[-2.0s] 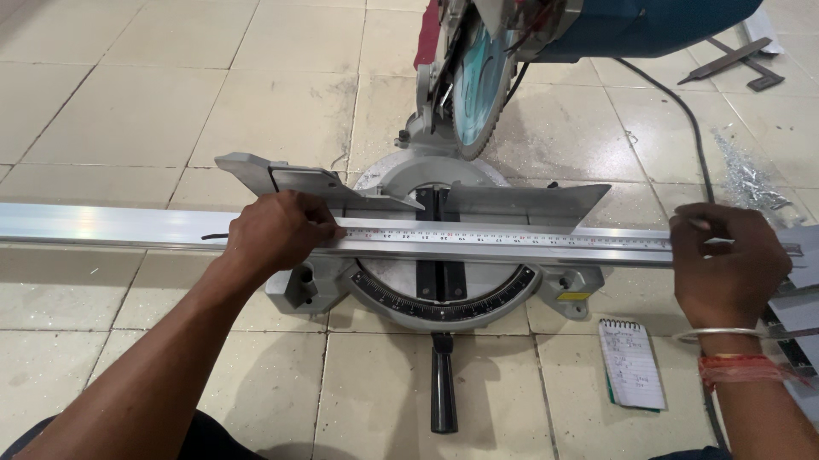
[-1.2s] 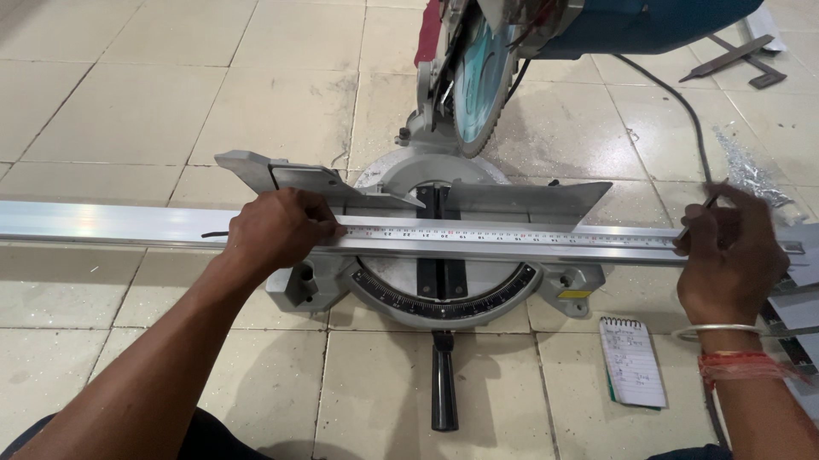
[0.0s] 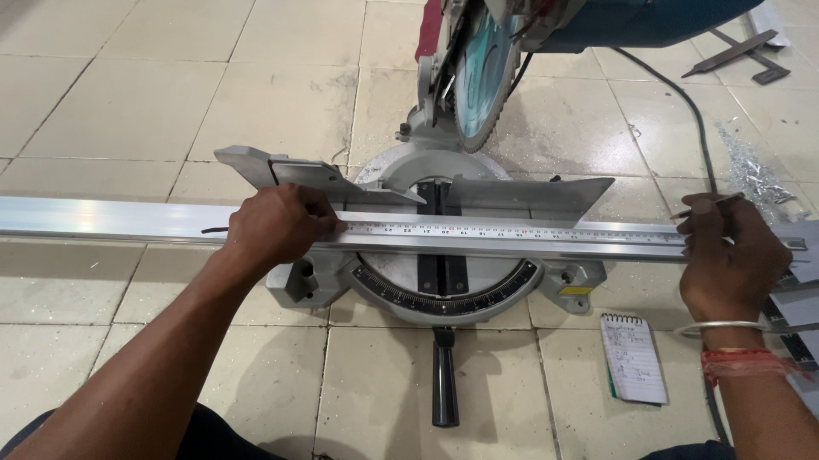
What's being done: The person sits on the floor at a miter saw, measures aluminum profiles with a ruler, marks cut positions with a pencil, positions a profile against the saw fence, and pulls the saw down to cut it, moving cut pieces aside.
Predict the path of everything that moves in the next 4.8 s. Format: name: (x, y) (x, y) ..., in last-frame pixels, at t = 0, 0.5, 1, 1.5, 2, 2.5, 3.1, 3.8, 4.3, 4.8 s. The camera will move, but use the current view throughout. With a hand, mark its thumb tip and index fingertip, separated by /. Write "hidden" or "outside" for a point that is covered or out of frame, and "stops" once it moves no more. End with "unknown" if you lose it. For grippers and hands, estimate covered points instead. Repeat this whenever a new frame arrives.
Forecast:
short dark pencil: (706, 206) (709, 205) (708, 205) (706, 205) (638, 220) (575, 234) (492, 230) (574, 249) (639, 246) (491, 231)
long aluminum profile: (371, 229) (370, 230) (370, 231) (369, 230) (364, 229) (361, 230) (353, 231) (405, 251) (398, 246) (379, 236)
white measuring tape: (499, 233) (497, 233) (497, 233) (496, 233) (501, 232) (491, 229) (481, 227) (527, 255) (520, 249) (498, 235)
left hand: (335, 223)/(327, 225) (334, 223)/(326, 225) (335, 224)/(327, 226) (336, 224)/(327, 225) (336, 224)/(329, 220) (334, 218)/(328, 217) (334, 219)/(327, 216) (384, 241)/(367, 237) (369, 235)/(357, 229) (368, 232)/(356, 229)
right hand: (703, 204)/(689, 214) (698, 203)/(685, 216) (696, 203)/(683, 216) (695, 205)/(684, 215) (693, 209)/(686, 218) (569, 231)/(557, 231) (460, 257)/(475, 205) (548, 279)/(564, 239) (577, 248)/(597, 232) (476, 226)/(470, 239)

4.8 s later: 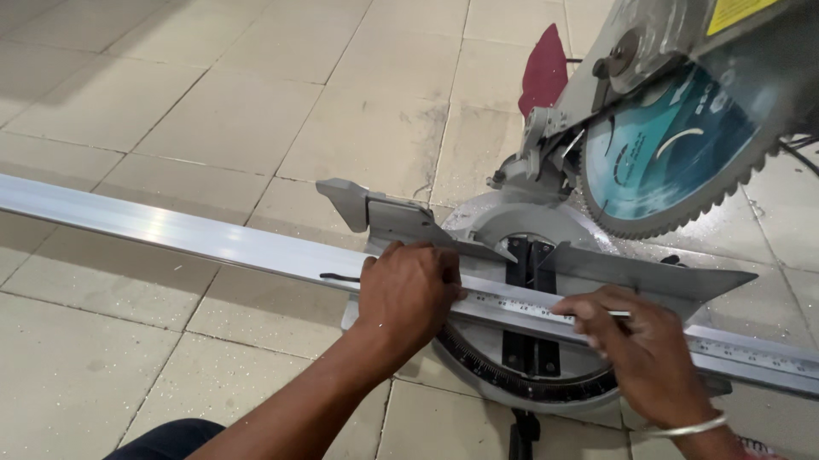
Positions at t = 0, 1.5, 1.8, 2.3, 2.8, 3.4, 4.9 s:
short dark pencil: (601, 313) (608, 298) (592, 290) (577, 308) (567, 313) (553, 316) (552, 315)
right hand: (586, 306)/(570, 315) (577, 331)/(583, 279) (584, 284)/(562, 289) (555, 316)/(552, 308) (544, 319)/(542, 309) (533, 321)/(529, 309) (534, 319)/(530, 310)

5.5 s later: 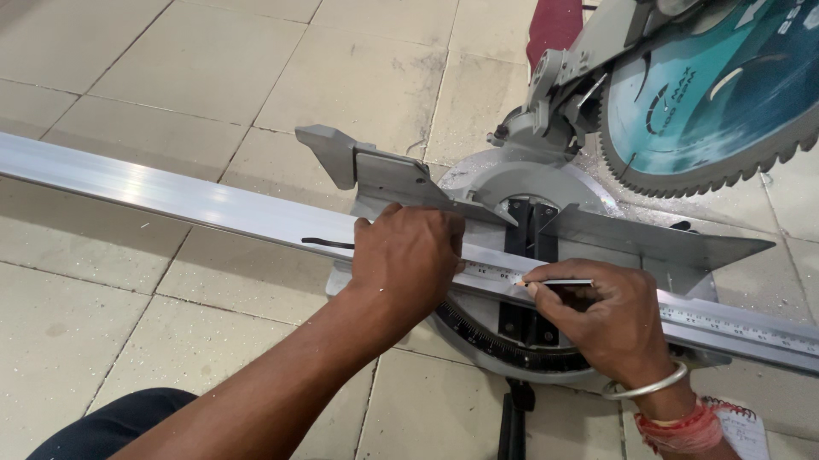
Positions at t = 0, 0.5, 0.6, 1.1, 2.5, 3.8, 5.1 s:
short dark pencil: (557, 282) (558, 283) (556, 283) (581, 278) (721, 337) (607, 314) (561, 315)
long aluminum profile: (470, 268) (470, 268) (469, 268) (470, 269) (486, 274) (479, 273) (480, 269)
white measuring tape: (627, 303) (629, 304) (627, 304) (627, 304) (664, 314) (656, 315) (654, 314)
right hand: (536, 288)/(533, 276) (538, 290)/(534, 278) (537, 289)/(534, 277) (557, 284)/(551, 275) (678, 335)/(698, 302) (592, 320)/(590, 299) (568, 331)/(571, 305)

